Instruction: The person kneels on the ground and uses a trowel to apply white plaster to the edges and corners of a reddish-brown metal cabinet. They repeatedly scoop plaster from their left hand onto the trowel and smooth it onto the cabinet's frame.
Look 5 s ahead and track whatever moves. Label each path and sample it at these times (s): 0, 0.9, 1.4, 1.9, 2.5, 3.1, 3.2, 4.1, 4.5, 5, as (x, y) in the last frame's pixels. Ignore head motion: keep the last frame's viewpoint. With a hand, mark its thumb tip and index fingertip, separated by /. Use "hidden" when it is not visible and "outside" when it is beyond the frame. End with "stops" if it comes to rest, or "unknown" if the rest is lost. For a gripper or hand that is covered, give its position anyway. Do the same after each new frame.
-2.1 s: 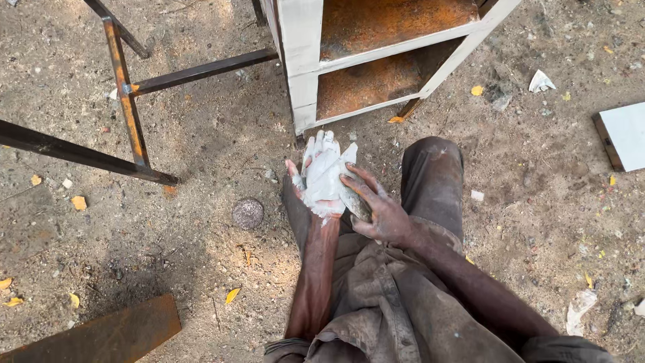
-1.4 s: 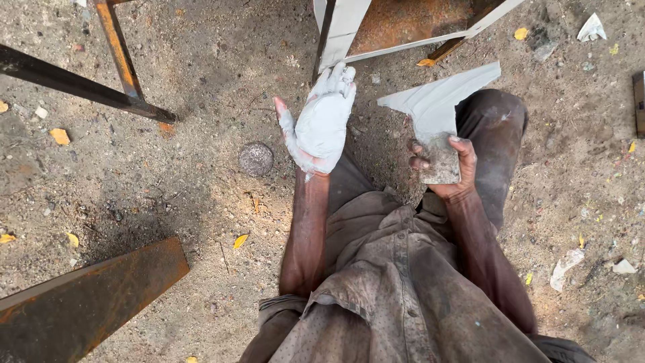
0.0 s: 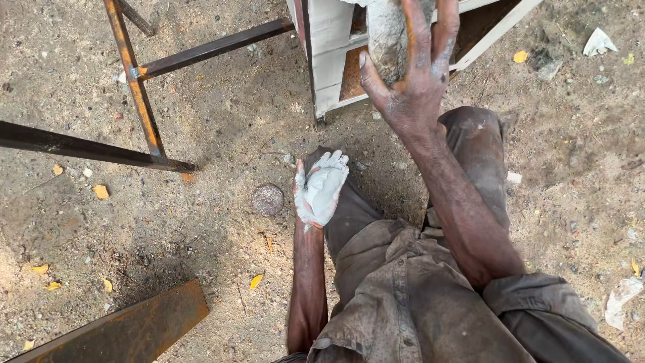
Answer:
plaster-coated T-shaped trowel: (386, 25) (401, 29) (438, 90) (381, 163) (340, 212) (388, 11) (383, 12) (384, 12) (372, 21) (388, 14)
left hand: (297, 163)/(329, 152) (301, 167)/(332, 156) (296, 156)/(322, 140) (321, 130)/(336, 114) (313, 128)/(331, 114) (311, 146)/(338, 135) (312, 149)/(338, 138) (321, 157)/(348, 146) (323, 159)/(347, 150) (324, 164)/(349, 153)
right hand: (374, 65)/(411, 8) (380, 51)/outside (420, 106)/(470, 58) (410, 207)/(390, 150) (370, 258)/(345, 205) (373, 63)/outside (370, 63)/outside (370, 53)/outside (357, 56)/outside (369, 51)/outside

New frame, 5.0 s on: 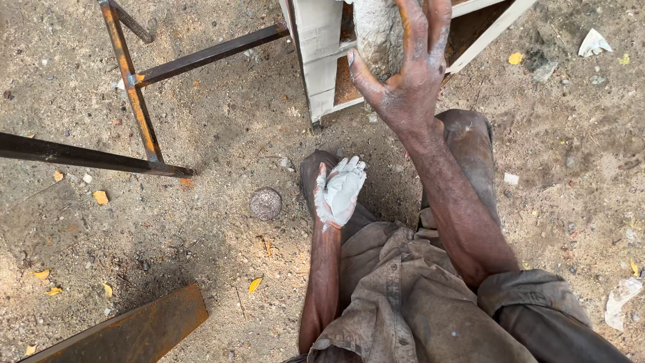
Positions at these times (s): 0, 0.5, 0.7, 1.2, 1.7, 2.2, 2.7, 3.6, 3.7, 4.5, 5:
plaster-coated T-shaped trowel: (377, 24) (383, 27) (385, 23) (387, 32) (393, 30) (449, 119) (403, 159) (362, 46) (384, 64) (387, 180) (462, 22)
left hand: (320, 169)/(345, 157) (321, 169)/(346, 158) (323, 170)/(347, 160) (322, 171)/(346, 162) (323, 170)/(347, 161) (295, 135)/(347, 105) (294, 155)/(327, 108) (290, 164)/(322, 133) (279, 165)/(313, 127) (378, 109)/(390, 99) (335, 138)/(366, 135)
right hand: (360, 59)/(400, 3) (367, 75)/(407, 27) (374, 62)/(411, 4) (371, 78)/(408, 31) (376, 59)/(415, 0) (481, 143)/(461, 90) (425, 200)/(406, 155) (444, 97)/(386, 28) (457, 115)/(410, 52) (419, 216)/(402, 181) (445, 83)/(498, 24)

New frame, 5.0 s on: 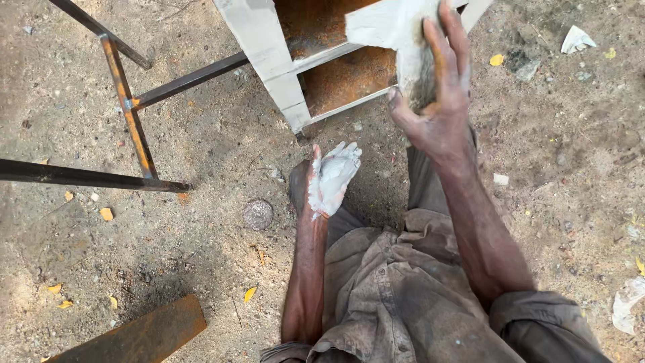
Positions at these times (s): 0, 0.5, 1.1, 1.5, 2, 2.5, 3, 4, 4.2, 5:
plaster-coated T-shaped trowel: (405, 35) (371, 17) (398, 15) (398, 19) (393, 17) (409, 17) outside (374, 163) (399, 140) (381, 187)
left hand: (313, 148)/(345, 143) (312, 170)/(339, 165) (317, 173)/(344, 168) (319, 174)/(346, 169) (319, 180)/(345, 174) (324, 178)/(349, 174) (323, 182)/(347, 178) (301, 131)/(334, 96) (265, 133)/(304, 91) (335, 92)/(374, 95)
right hand: (402, 90)/(434, 35) (363, 54)/(393, 10) (389, 50)/outside (386, 63)/(419, 11) (380, 50)/outside (396, 64)/(434, 4) (389, 50)/outside (394, 202)/(379, 156) (415, 179)/(408, 135) (398, 212)/(385, 182)

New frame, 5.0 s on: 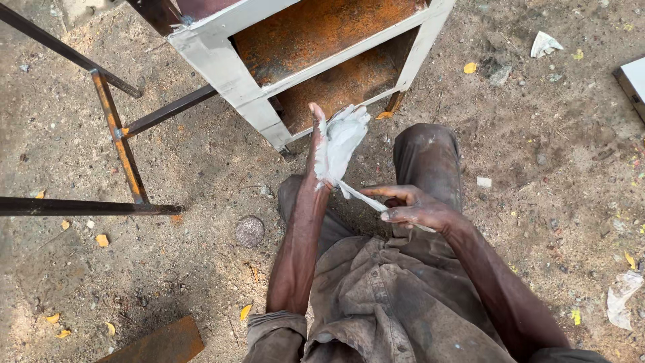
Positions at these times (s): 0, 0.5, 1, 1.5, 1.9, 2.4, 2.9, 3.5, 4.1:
plaster-coated T-shaped trowel: (363, 198) (409, 14) (369, 10) (380, 6) (377, 6) (381, 2) (386, 35) outside outside
left hand: (310, 111)/(351, 110) (304, 172)/(333, 166) (300, 191)/(325, 184) (307, 188)/(332, 181) (306, 194)/(329, 187) (309, 193)/(336, 187) (307, 193)/(333, 186) (304, 197)/(330, 191) (311, 191)/(336, 187)
right hand: (380, 222)/(367, 192) (404, 72)/(438, 15) (364, 58)/(389, 8) (385, 58)/outside (377, 62)/(401, 5) (381, 59)/(405, 1) (387, 86)/(407, 28) (414, 30)/outside (417, 46)/outside

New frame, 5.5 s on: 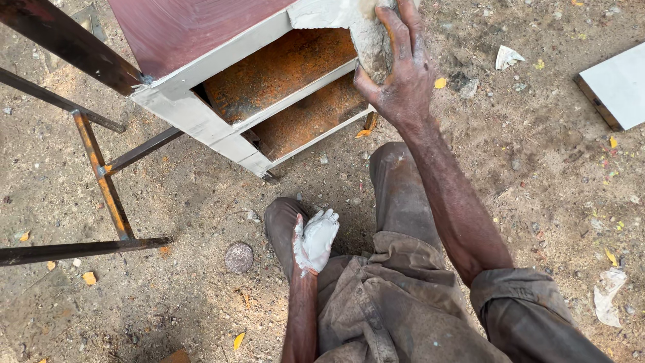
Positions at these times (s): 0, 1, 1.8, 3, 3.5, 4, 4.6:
plaster-coated T-shaped trowel: (363, 20) (362, 28) (328, 188) (239, 122) (443, 26) (395, 158) (335, 197)
left hand: (298, 219)/(321, 210) (300, 216)/(321, 210) (271, 162)/(306, 129) (290, 203)/(321, 187) (285, 186)/(321, 163) (249, 182)/(294, 142) (267, 183)/(320, 172)
right hand: (362, 67)/(383, 18) (367, 75)/(380, 24) (355, 225)/(336, 187) (297, 139)/(252, 115) (450, 58)/(449, 19) (404, 174)/(388, 162) (352, 204)/(334, 193)

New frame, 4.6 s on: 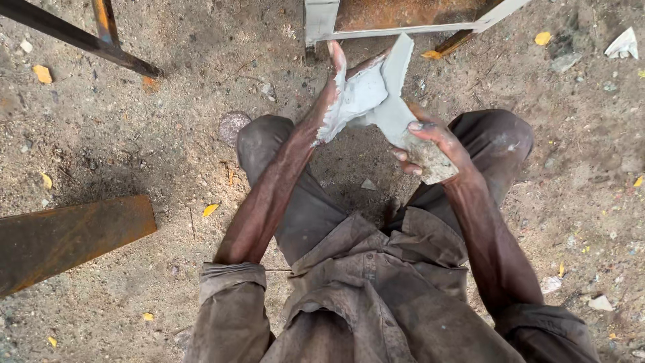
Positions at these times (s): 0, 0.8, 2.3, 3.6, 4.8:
plaster-coated T-shaped trowel: (395, 113) (301, 131) (319, 162) (373, 9) (377, 4)
left hand: (334, 53)/(388, 74) (214, 24)/(276, 27) (302, 71)/(337, 74) (277, 146)/(306, 145) (288, 150)/(315, 149)
right hand: (415, 129)/(391, 107) (335, 128)/(293, 130) (340, 193)/(330, 159) (349, 37)/(390, 16) (357, 24)/outside

